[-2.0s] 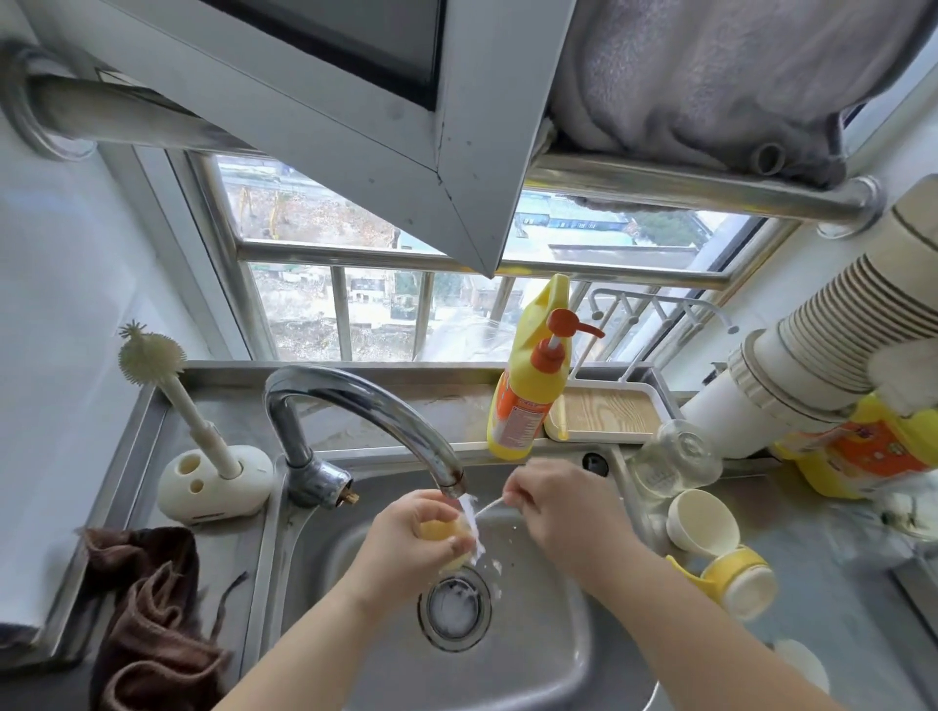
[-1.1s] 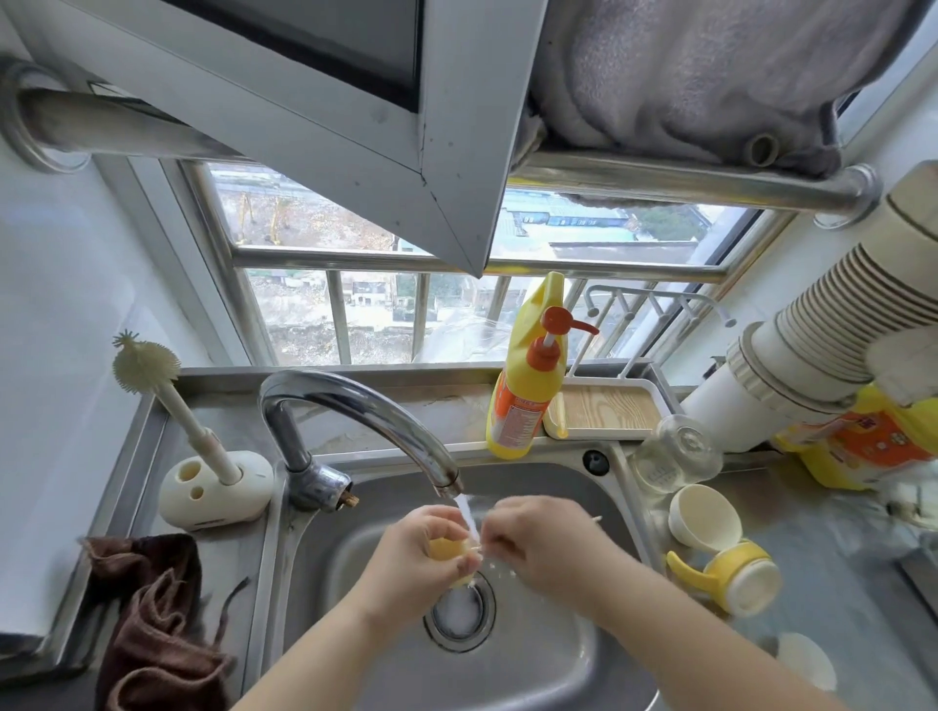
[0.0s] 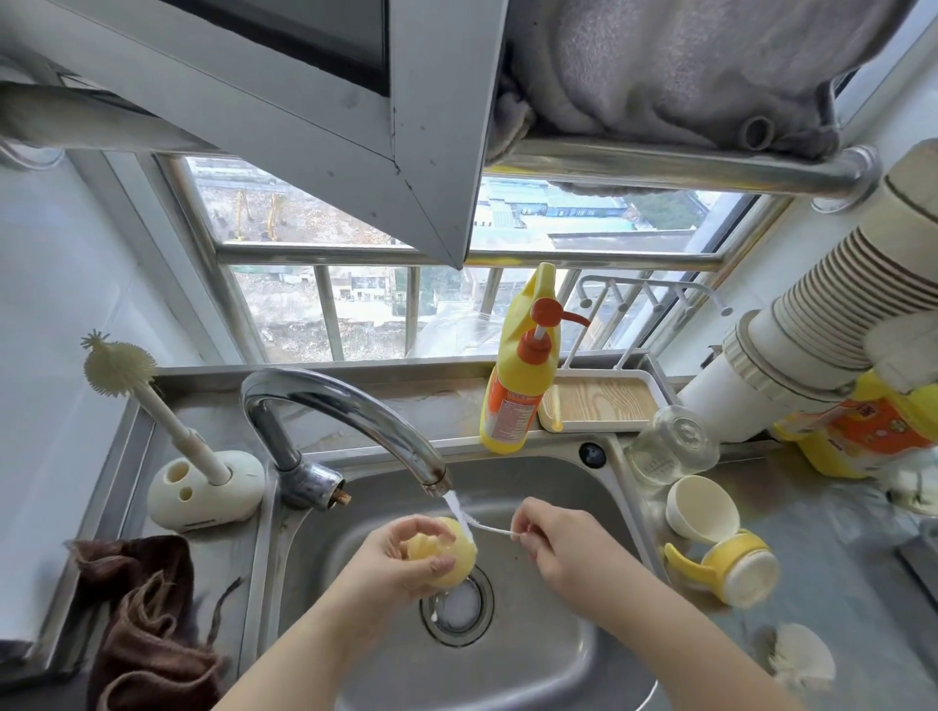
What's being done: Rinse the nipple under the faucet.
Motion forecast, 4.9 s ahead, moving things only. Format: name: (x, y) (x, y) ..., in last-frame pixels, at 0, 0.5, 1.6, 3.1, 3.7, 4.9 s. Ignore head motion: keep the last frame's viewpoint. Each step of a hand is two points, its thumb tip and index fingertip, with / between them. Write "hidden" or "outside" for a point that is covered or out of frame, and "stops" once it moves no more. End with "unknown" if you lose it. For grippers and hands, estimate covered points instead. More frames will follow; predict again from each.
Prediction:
yellow silicone nipple: (446, 553) (449, 560) (452, 536) (453, 531) (459, 538) (452, 533)
thin white straw brush: (501, 532) (530, 532) (536, 496) hidden (536, 515) (531, 514)
left hand: (457, 575)/(454, 548) (465, 574)/(468, 543) (478, 551)/(468, 546) (472, 524)/(473, 524) (481, 546)/(468, 530) (478, 532)/(466, 524)
right hand: (520, 527)/(511, 538) (495, 524)/(486, 530) (464, 509)/(476, 512) (475, 509)/(489, 528) (491, 514)/(488, 523) (482, 520)/(485, 526)

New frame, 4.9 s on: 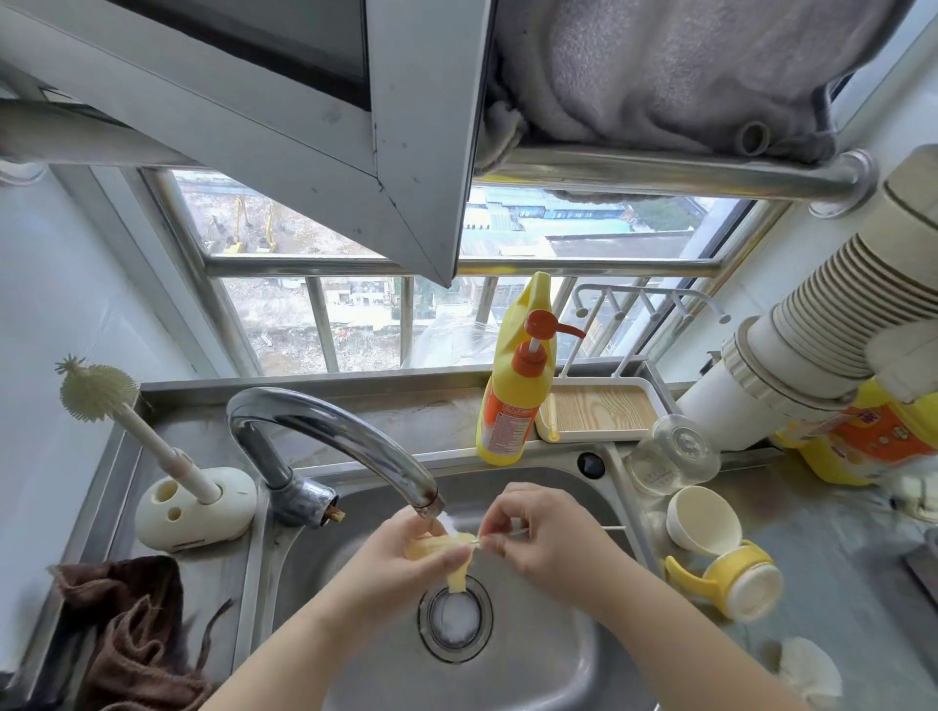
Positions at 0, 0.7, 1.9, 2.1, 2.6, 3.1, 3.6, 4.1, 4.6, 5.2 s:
yellow silicone nipple: (447, 553) (453, 552) (450, 537) (447, 534) (455, 541) (453, 540) (457, 558) (445, 547) (462, 561) (452, 557)
thin white straw brush: (528, 532) (531, 524) (539, 523) (539, 522) (536, 526) (533, 536) (527, 542) (519, 531) (544, 540) (541, 548)
left hand: (473, 553)/(461, 542) (478, 554)/(472, 539) (475, 555)/(473, 533) (470, 553)/(467, 514) (473, 542)/(462, 538) (470, 554)/(465, 528) (471, 596)/(468, 523) (454, 581)/(458, 536) (477, 597)/(485, 557) (466, 587)/(473, 551)
right hand: (478, 539)/(481, 545) (478, 531)/(481, 537) (498, 522)/(499, 529) (494, 525)/(494, 531) (491, 523)/(487, 530) (493, 531)/(488, 538) (486, 529)/(478, 538) (496, 523)/(492, 535) (473, 532)/(472, 542) (471, 534)/(471, 547)

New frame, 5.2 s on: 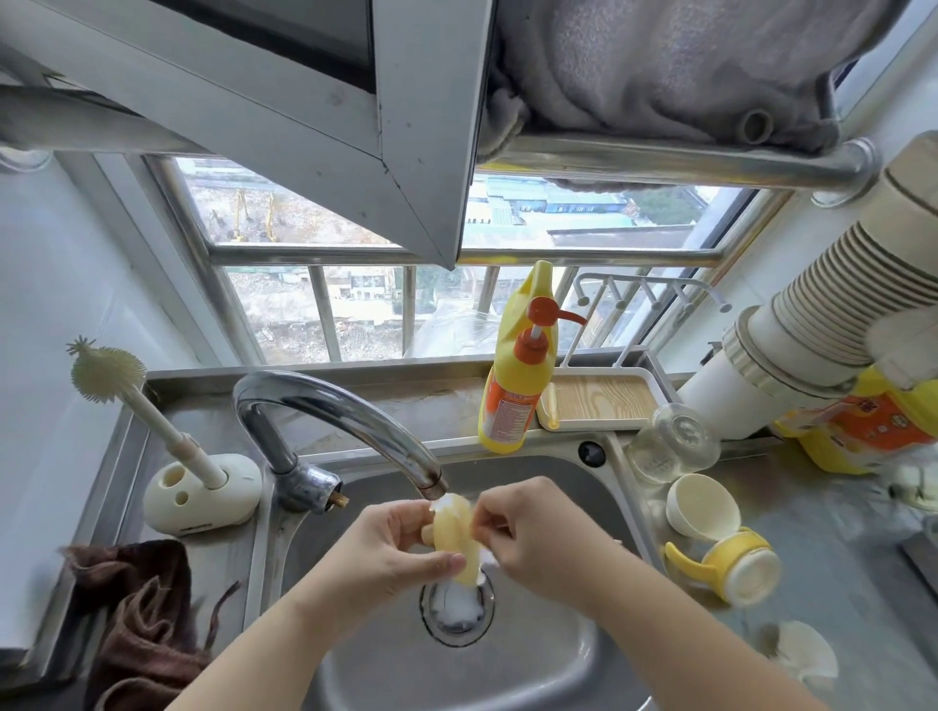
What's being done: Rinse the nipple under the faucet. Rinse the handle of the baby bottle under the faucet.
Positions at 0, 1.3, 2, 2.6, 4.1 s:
yellow silicone nipple: (454, 538) (517, 567) (588, 419) (576, 410) (577, 408)
thin white straw brush: (542, 531) (572, 568) (673, 440) (692, 442) (724, 642)
yellow and white bottle handle ring: (737, 567) (737, 567) (737, 567) (737, 567) (712, 581)
left hand: (469, 567)/(475, 533) (505, 533)/(521, 571) (587, 428)/(591, 429) (585, 419)/(583, 432) (711, 587)/(701, 583)
right hand: (474, 517)/(473, 529) (528, 566)/(533, 572) (667, 426)/(654, 416) (683, 431)/(671, 428) (744, 604)/(747, 614)

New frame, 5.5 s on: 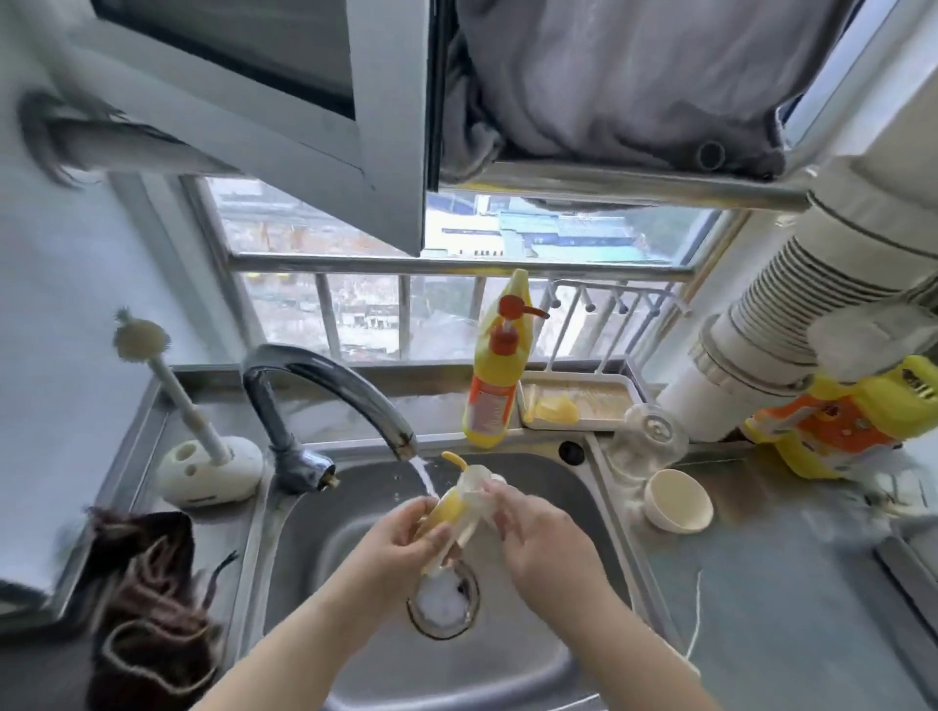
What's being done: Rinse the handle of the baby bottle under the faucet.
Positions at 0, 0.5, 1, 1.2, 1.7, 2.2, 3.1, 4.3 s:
yellow and white bottle handle ring: (446, 520) (424, 512) (421, 499) (413, 486) (408, 504) (406, 500) (396, 489) (409, 498)
white long-handled sponge brush: (481, 491) (456, 478) (443, 475) (444, 472) (438, 474) (436, 479) (438, 483) (435, 467)
left hand: (457, 528)/(459, 529) (430, 513)/(434, 513) (420, 476)/(427, 499) (419, 481)/(420, 495) (419, 482)/(422, 490) (424, 484)/(425, 488) (409, 463)/(418, 466) (425, 488)/(417, 490)
right hand: (489, 509)/(468, 474) (458, 493)/(443, 462) (449, 493)/(440, 450) (446, 486)/(441, 451) (439, 494)/(436, 457) (437, 490)/(433, 468) (437, 495)/(439, 463) (441, 475)/(429, 447)

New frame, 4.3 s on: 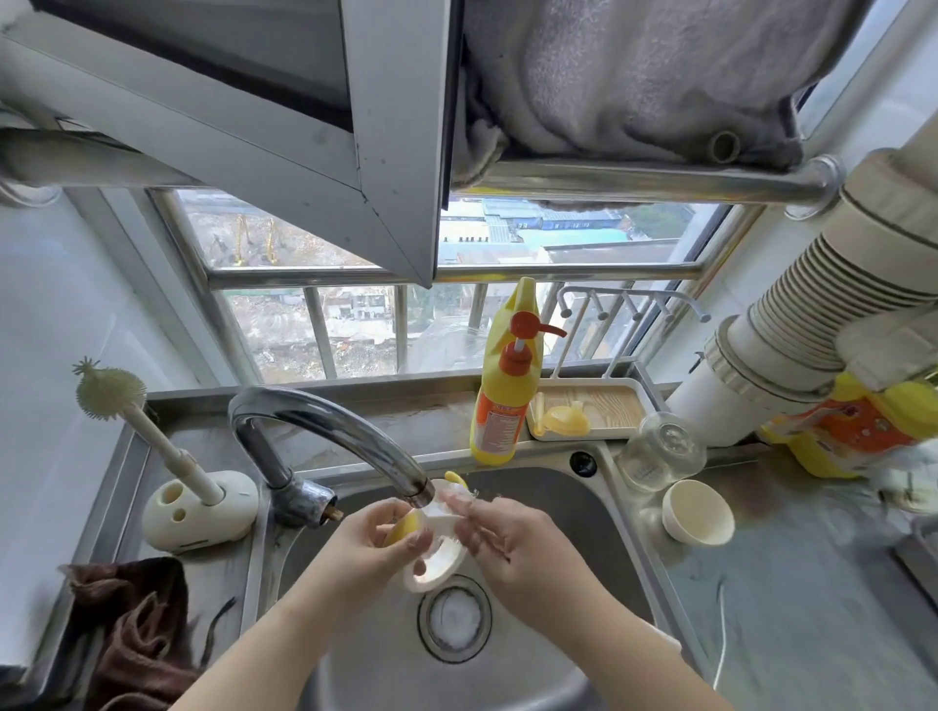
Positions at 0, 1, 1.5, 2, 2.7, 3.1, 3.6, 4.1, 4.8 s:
yellow and white bottle handle ring: (428, 545) (432, 557) (425, 545) (419, 542) (459, 558) (438, 551) (434, 559) (436, 561) (432, 542)
white long-handled sponge brush: (453, 507) (458, 480) (457, 510) (454, 518) (484, 495) (462, 508) (458, 507) (460, 508) (458, 522)
left hand: (447, 539)/(434, 532) (440, 537)/(440, 551) (430, 527)/(430, 536) (414, 510)/(428, 517) (428, 525)/(423, 504) (439, 529)/(428, 547) (434, 527)/(427, 550) (429, 523)/(414, 550) (415, 509)/(429, 524)
right hand: (461, 517)/(444, 483) (462, 492)/(449, 458) (469, 528)/(456, 493) (454, 537)/(445, 497) (481, 552)/(465, 483) (445, 543)/(446, 479) (459, 522)/(449, 478) (466, 523)/(458, 483) (447, 555)/(436, 498)

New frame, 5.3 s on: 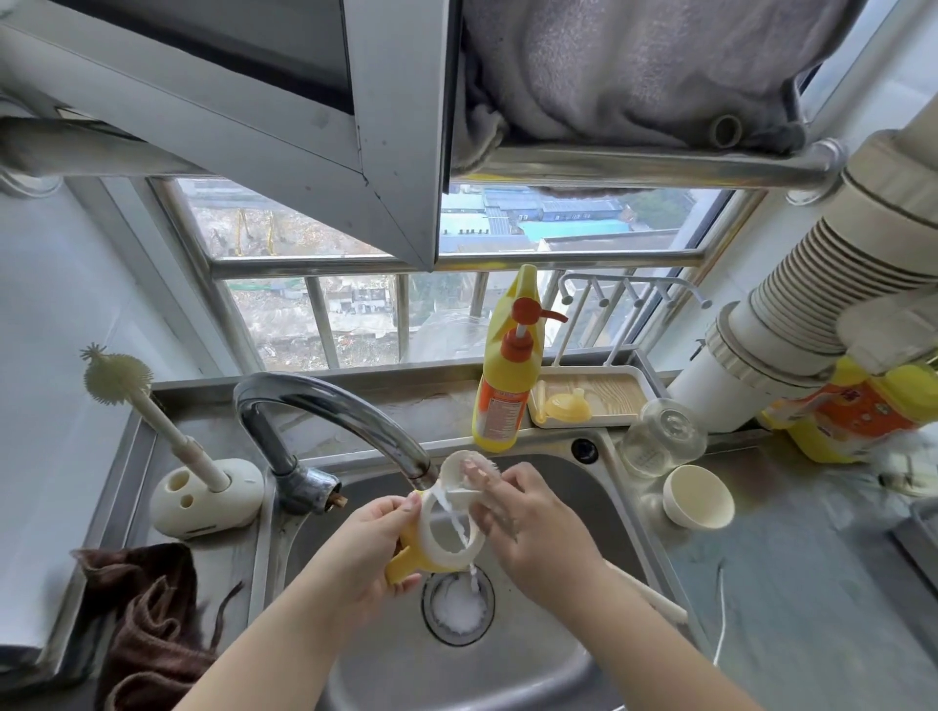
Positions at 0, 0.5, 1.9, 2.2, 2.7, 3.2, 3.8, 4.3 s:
yellow and white bottle handle ring: (440, 534) (434, 531) (412, 525) (421, 535) (415, 527) (413, 528) (437, 532) (435, 524)
white long-handled sponge brush: (472, 485) (460, 493) (471, 510) (443, 552) (440, 549) (439, 553) (460, 551) (458, 550)
left hand: (421, 496)/(426, 515) (428, 502)/(433, 505) (416, 509)/(423, 479) (438, 497)/(452, 513) (429, 489)/(441, 480) (428, 504)/(437, 485) (459, 537)/(453, 506) (446, 542)/(453, 485)
right hand: (470, 502)/(462, 452) (462, 514)/(445, 469) (474, 516)/(457, 499) (448, 546)/(421, 526) (444, 536)/(416, 519) (443, 548)/(428, 557) (458, 542)/(437, 552) (455, 546)/(434, 557)

